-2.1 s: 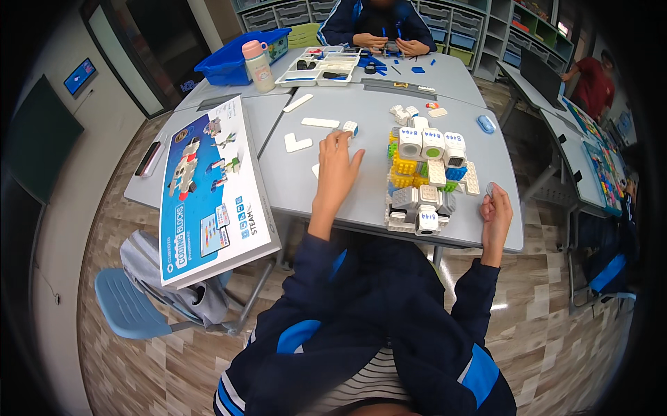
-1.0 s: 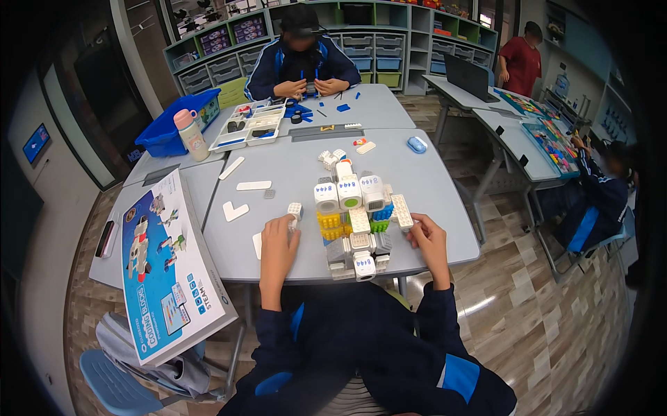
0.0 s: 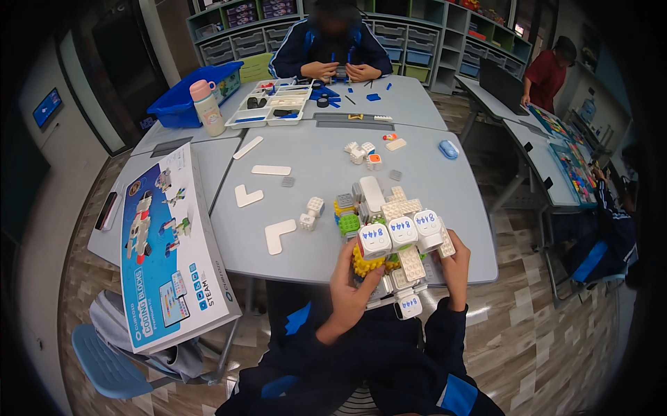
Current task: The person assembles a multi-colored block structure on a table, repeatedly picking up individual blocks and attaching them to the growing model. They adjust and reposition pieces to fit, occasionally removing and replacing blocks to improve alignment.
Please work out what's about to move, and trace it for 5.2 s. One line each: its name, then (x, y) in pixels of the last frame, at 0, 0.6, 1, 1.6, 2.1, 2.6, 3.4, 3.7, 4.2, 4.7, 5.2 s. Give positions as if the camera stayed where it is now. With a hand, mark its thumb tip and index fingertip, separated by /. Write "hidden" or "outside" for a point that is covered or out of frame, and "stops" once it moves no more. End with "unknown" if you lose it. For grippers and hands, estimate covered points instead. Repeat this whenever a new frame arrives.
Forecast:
multi-colored block model: (392, 253) (342, 254) (337, 253) (358, 237) (362, 236) stops
white cube with green circle: (402, 233) (337, 232) (328, 232) (356, 207) (358, 204) (360, 204) (360, 204) (360, 204) (360, 204) (363, 193) (374, 153)
white cube with black grid and purple side: (427, 230) (367, 236) (358, 235) (383, 208) stops
white cube with gray circle and red side: (374, 240) (307, 231) (299, 230) (328, 208) stops
white cube with orange side and black circle: (374, 161) (374, 161) (374, 161) (399, 147) (412, 194) (418, 195) (438, 221) (439, 221) (418, 192) (377, 169) (406, 146)
left hand: (381, 268)/(364, 236) (324, 264)/(314, 232) (317, 262)/(309, 232) (340, 235)/(329, 204) (345, 229)/(333, 201) (345, 229)/(333, 199) (354, 229)/(342, 197) (354, 231)/(338, 193) (356, 216)/(342, 177) (355, 212)/(349, 188) (355, 215)/(351, 187)
right hand: (435, 244)/(435, 230) (414, 230)/(415, 208) (377, 173)/(377, 156) (410, 149)/(405, 141) (413, 201)/(412, 171) (434, 195)/(423, 176) (451, 215)/(438, 208) (453, 216)/(440, 207) (399, 204)/(402, 181) (355, 210)/(369, 182) (369, 169)/(375, 154)

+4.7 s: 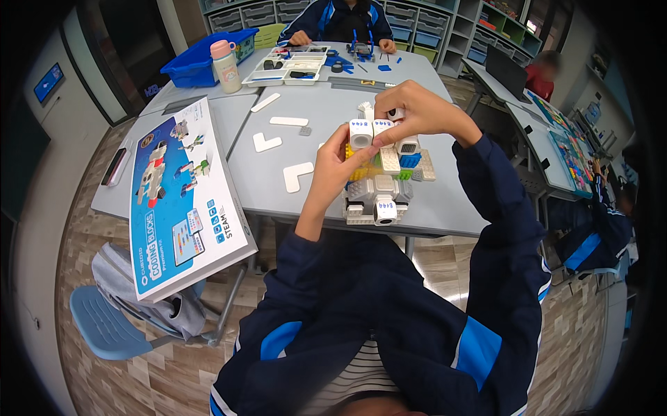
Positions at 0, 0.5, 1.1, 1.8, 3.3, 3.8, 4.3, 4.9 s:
white cube with green circle: (384, 131) (396, 96) hidden hidden hidden hidden hidden hidden
white cube with black grid and purple side: (407, 141) (407, 141) (407, 141) (407, 141) (386, 116) (385, 116) (387, 127) hidden
white cube with orange side and black circle: (396, 113) (422, 94) hidden hidden hidden hidden hidden hidden
left hand: (375, 149)/(369, 130) (375, 151)/(371, 130) (365, 144)/(370, 120) (362, 145)/(367, 118) (368, 152)/(367, 133) (372, 152)/(371, 131) (370, 153)/(369, 134) (366, 149)/(371, 133)
right hand: (377, 144)/(388, 125) (392, 107)/(394, 101) (427, 150)/(434, 158) (430, 152)/(442, 146) (372, 125)/(368, 116) (365, 137)/(381, 124) (370, 146)/(379, 120) (370, 144)/(387, 123)

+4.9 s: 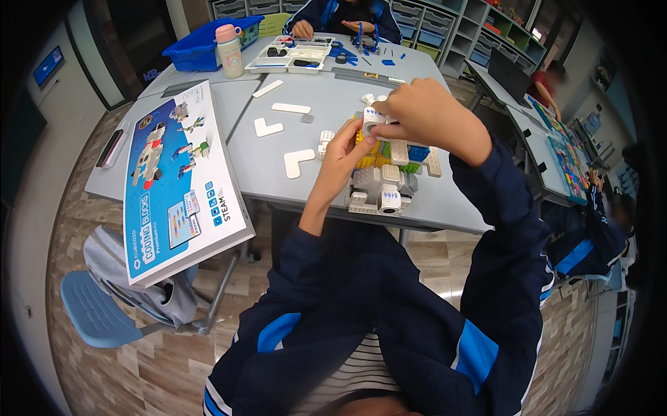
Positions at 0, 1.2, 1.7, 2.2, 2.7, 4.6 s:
white cube with black grid and purple side: hidden (388, 106) (397, 122) (403, 113) (394, 113) (404, 118)
left hand: (371, 137)/(376, 123) (372, 135)/(374, 126) (374, 138)/(376, 129) (374, 140)/(376, 129) (375, 141)/(371, 122) (365, 124)/(375, 113)
right hand: (376, 133)/(393, 113) (371, 134)/(383, 109) (376, 140)/(388, 115) (378, 129)/(385, 105) (370, 130)/(382, 109) (402, 137)/(394, 103)

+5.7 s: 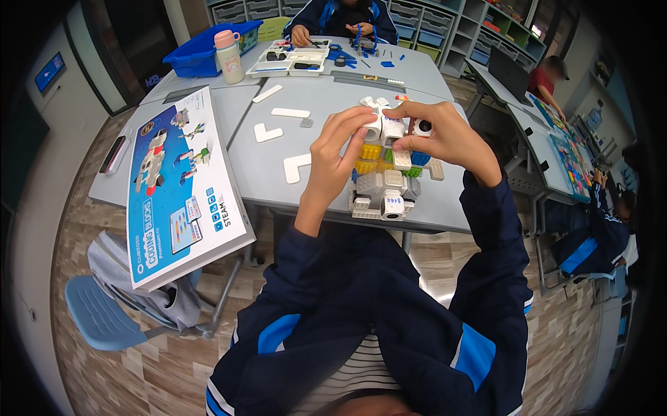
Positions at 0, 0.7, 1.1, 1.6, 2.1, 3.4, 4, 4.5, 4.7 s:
white cube with orange side and black circle: (423, 126) (430, 126) (442, 128) (442, 129) (424, 124) (413, 132) stops
left hand: (363, 128)/(373, 117) (362, 128)/(373, 117) (360, 130)/(370, 118) (362, 129)/(372, 117) (362, 130)/(372, 117) (391, 136)/(390, 121) stops
right hand: (396, 147)/(389, 115) (399, 147)/(394, 111) (437, 113)/(425, 101) (420, 129)/(427, 115) (419, 138)/(413, 107) (415, 140)/(406, 119) stops

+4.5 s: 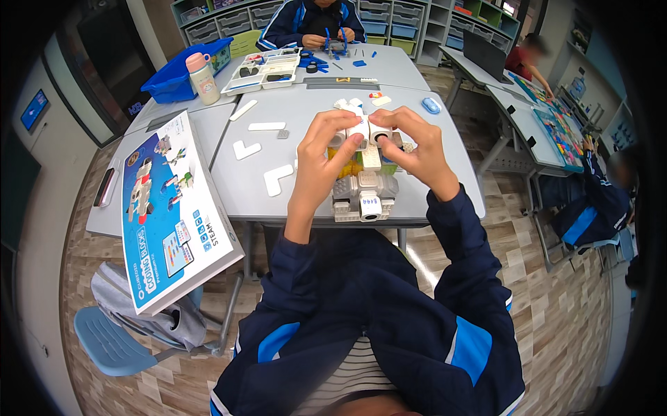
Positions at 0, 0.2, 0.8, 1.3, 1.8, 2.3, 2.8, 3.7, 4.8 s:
white cube with green circle: hidden hidden hidden (413, 143) (420, 135) (400, 133) stops
right hand: (382, 140)/(374, 119) (382, 141)/(374, 119) (413, 158)/(414, 144) (412, 146)/(412, 131) (423, 146)/(423, 120) (405, 140)/(395, 119) (402, 141)/(401, 119) (404, 140)/(402, 120) (422, 122)/(417, 107)

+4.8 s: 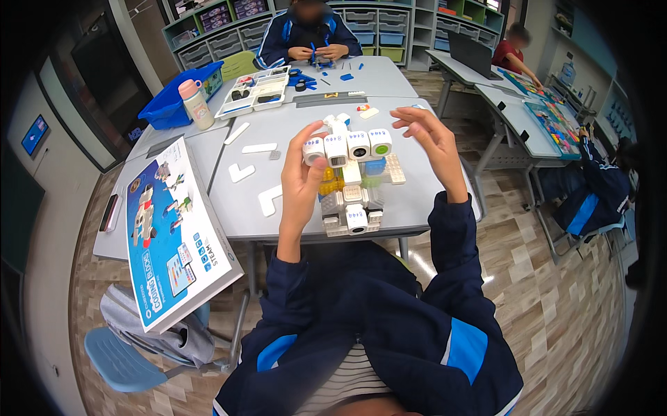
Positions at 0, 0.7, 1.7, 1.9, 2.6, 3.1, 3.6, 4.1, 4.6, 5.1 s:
white studded motor block with blue side: hidden (294, 175) (294, 175) (294, 175) (294, 175) (294, 175) (296, 175) (317, 192) (423, 159) (402, 150)
left hand: (321, 153)/(319, 130) (318, 190)/(321, 178) (316, 191)/(319, 179) (315, 191)/(318, 178) (319, 182)/(311, 157) (303, 186)/(291, 166) (304, 190)/(290, 177) (327, 224)/(309, 207) (362, 214)/(355, 190) (324, 175)/(291, 142)
right hand: (404, 131)/(398, 117) (393, 185)/(393, 170) (397, 169)/(399, 152) (387, 167)/(386, 151) (384, 168)/(386, 158) (409, 160)/(400, 154) (411, 180)/(403, 179) (413, 207)/(403, 194) (411, 179)/(414, 163) (393, 163)/(400, 148)

